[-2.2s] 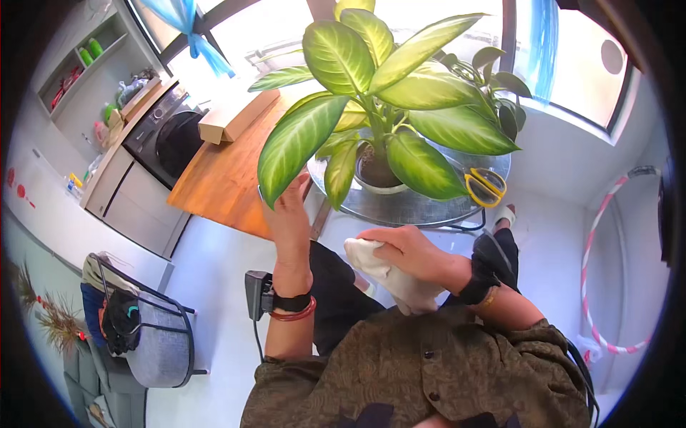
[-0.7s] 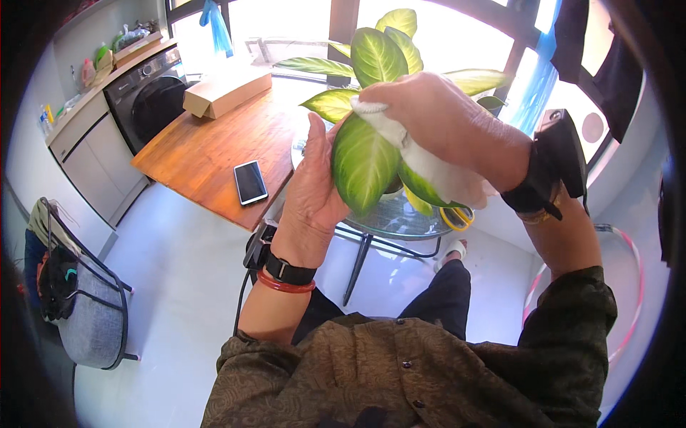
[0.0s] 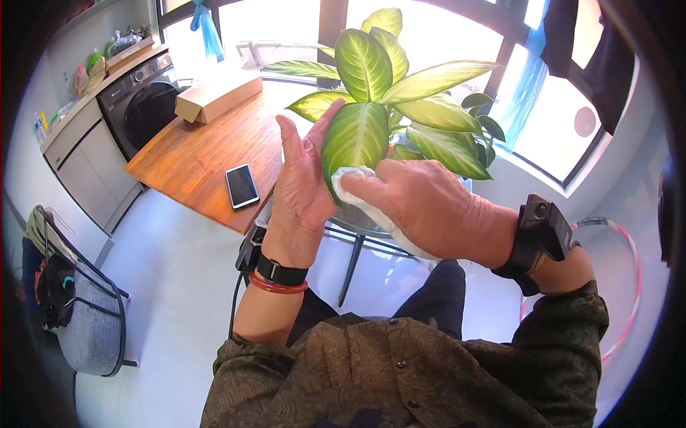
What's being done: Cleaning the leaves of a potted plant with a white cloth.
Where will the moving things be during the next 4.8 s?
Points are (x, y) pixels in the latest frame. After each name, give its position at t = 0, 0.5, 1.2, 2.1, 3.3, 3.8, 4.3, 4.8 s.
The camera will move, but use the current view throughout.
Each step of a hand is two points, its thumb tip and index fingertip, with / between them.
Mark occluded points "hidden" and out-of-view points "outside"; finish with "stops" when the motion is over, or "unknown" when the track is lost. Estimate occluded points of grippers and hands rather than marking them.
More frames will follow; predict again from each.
white cloth: (373, 210) (384, 241) (376, 198) (362, 188) (323, 206) (334, 249) (408, 219) (479, 215)
left hand: (273, 116)/(347, 103) (298, 114)/(342, 105) (283, 100)/(316, 87) (309, 81)/(298, 75) (342, 71)/(346, 99) (332, 94)/(344, 109) (393, 92)/(385, 62) (415, 116)/(418, 151)
right hand: (390, 202)/(373, 187) (394, 231)/(363, 218) (377, 146)/(367, 136) (368, 106)/(355, 108) (326, 119)/(309, 122) (304, 204)/(298, 194) (405, 188)/(389, 177) (481, 178)/(468, 179)

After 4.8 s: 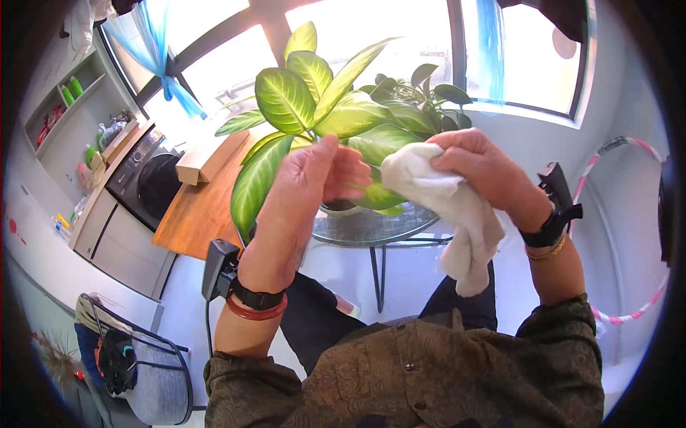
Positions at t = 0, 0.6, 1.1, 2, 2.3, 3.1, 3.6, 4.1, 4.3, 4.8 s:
white cloth: (448, 203) (437, 121) (411, 134) (426, 184) (449, 137) (415, 167) (414, 173) (411, 167) (414, 166) (425, 153)
left hand: (330, 134)/(356, 162) (354, 126)/(360, 115) (349, 152)/(347, 137) (342, 141)/(339, 125) (323, 141)/(324, 127) (328, 145)/(315, 142) (333, 153)/(325, 133) (338, 140)/(333, 103) (345, 139)/(340, 102) (345, 138)/(342, 96)
right hand: (436, 163)/(424, 167) (394, 80)/(381, 73) (357, 108)/(339, 99) (426, 156)/(403, 152) (426, 117)/(412, 116) (371, 120)/(353, 110) (369, 118)/(352, 107) (372, 116)/(355, 109) (376, 113)/(358, 106) (400, 113)/(373, 95)

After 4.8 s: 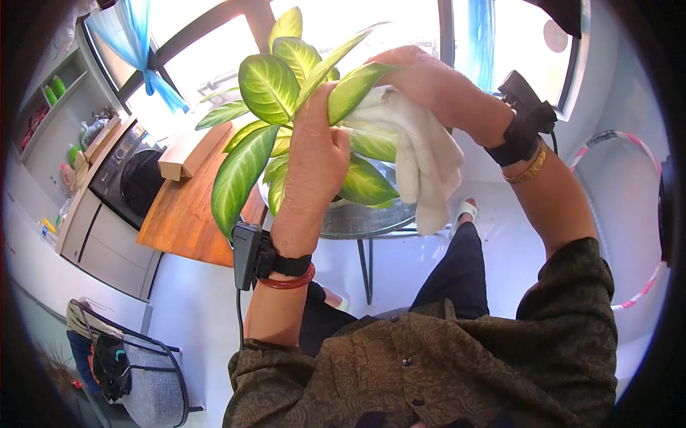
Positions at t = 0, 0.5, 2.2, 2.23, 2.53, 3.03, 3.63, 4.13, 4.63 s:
white cloth: (418, 144) (443, 128) (372, 88) (367, 88) (355, 128) (362, 147) (378, 192) (423, 218) (406, 191)
left hand: (334, 128)/(331, 84) (335, 125)/(328, 90) (299, 155)/(305, 132) (298, 156)/(304, 132) (294, 157)/(304, 130) (260, 146)/(302, 118) (262, 140)/(305, 115) (296, 145)/(329, 135) (298, 117)/(285, 77)
right hand: (392, 102)/(364, 84) (413, 70)/(394, 62) (355, 48)/(341, 37) (342, 53)/(327, 36) (304, 102)/(288, 97) (334, 127)/(307, 124) (386, 176)/(356, 172) (414, 199)/(398, 188) (390, 154)/(374, 145)

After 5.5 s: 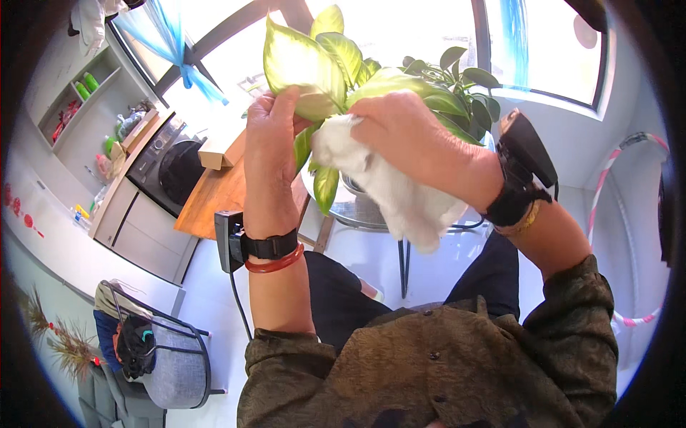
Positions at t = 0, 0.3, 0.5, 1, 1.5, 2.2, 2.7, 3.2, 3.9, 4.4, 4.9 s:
white cloth: (386, 184) (406, 175) (413, 194) (435, 177) (469, 157) (519, 183) (441, 253) (410, 243) (430, 226) (450, 220) (462, 225)
potted plant with large variegated leaves: (352, 120) (352, 120) (352, 120) (352, 120) (352, 120) (352, 120) (352, 120) (355, 138) (359, 131) (366, 123) (367, 123)
left hand: (299, 86)/(305, 84) (310, 111)/(320, 84) (340, 136)/(371, 93) (363, 145)/(374, 89) (369, 141)/(369, 110) (285, 151)/(302, 111) (302, 188)/(308, 184) (331, 168)/(341, 161) (334, 178)/(341, 166) (344, 187)/(350, 176) (350, 196)/(355, 187)
right hand: (363, 134)/(362, 129) (376, 111)/(379, 112) (375, 97)/(369, 105) (402, 100)/(390, 97) (448, 99)/(430, 83) (525, 120)/(488, 92) (418, 227)/(410, 226) (397, 214)/(394, 209) (408, 202)/(402, 203) (414, 204)/(409, 194) (428, 176)/(421, 173)

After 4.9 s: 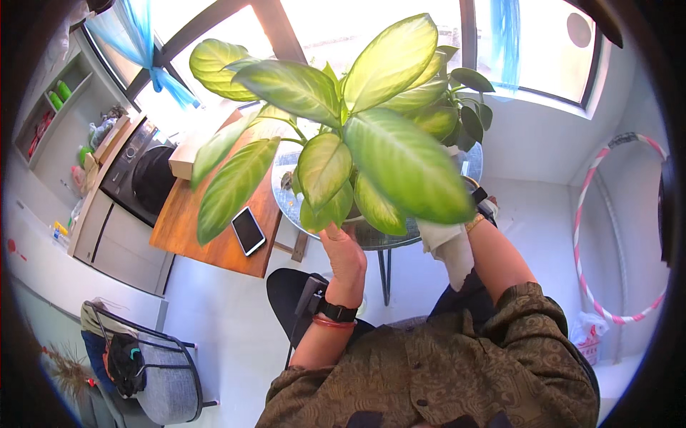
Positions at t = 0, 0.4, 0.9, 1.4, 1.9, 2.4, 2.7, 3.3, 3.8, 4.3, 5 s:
white cloth: (448, 244) (449, 247) (440, 223) (394, 194) (400, 219) (418, 245) (436, 254) (434, 275) (420, 271) (439, 260) (428, 270)
left hand: (325, 214)/(330, 202) (318, 224)/(319, 215) (347, 215)/(368, 205) (334, 193)/(380, 162) (329, 195)/(381, 165) (315, 197)/(375, 161) (322, 198)/(379, 169) (416, 234)/(423, 227) (385, 221)/(394, 217) (410, 252)/(398, 215) (423, 255)/(428, 237)
right hand: (411, 191)/(403, 186) (430, 191)/(421, 188) (450, 172)/(435, 161) (395, 168)/(380, 153) (409, 202)/(389, 187) (426, 230)/(409, 213) (440, 231)/(425, 216) (435, 232)/(413, 225) (434, 242)/(424, 243) (455, 219)/(440, 223) (441, 254)/(444, 199)

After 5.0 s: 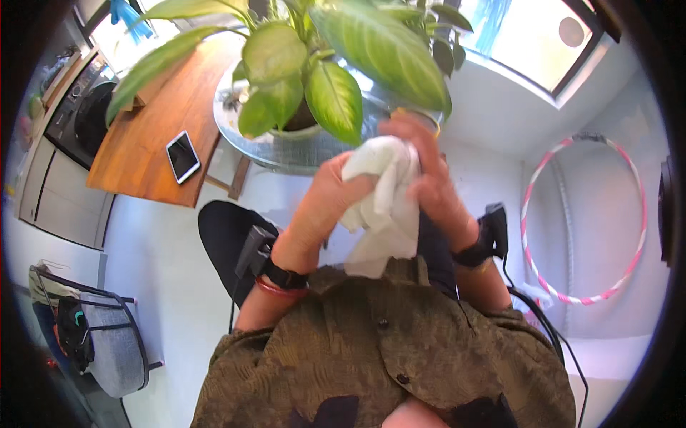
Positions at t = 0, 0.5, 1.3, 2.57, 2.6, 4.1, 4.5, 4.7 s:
white cloth: (384, 198) (386, 187) (334, 66) (275, 80) (276, 80) (337, 138) (326, 143) (307, 130)
left hand: (380, 179)/(387, 162) (390, 183)/(380, 166) (236, 63)/(260, 68) (236, 58)/(282, 52) (236, 57)/(285, 52) (263, 81)/(286, 43) (288, 55)/(296, 35) (298, 41)/(300, 29)
right hand: (403, 178)/(410, 121) (385, 202)/(397, 150) (342, 90)/(340, 36) (307, 91)/(281, 56) (305, 95)/(279, 61) (337, 114)/(322, 98) (314, 116)/(303, 104) (302, 92)/(293, 87)

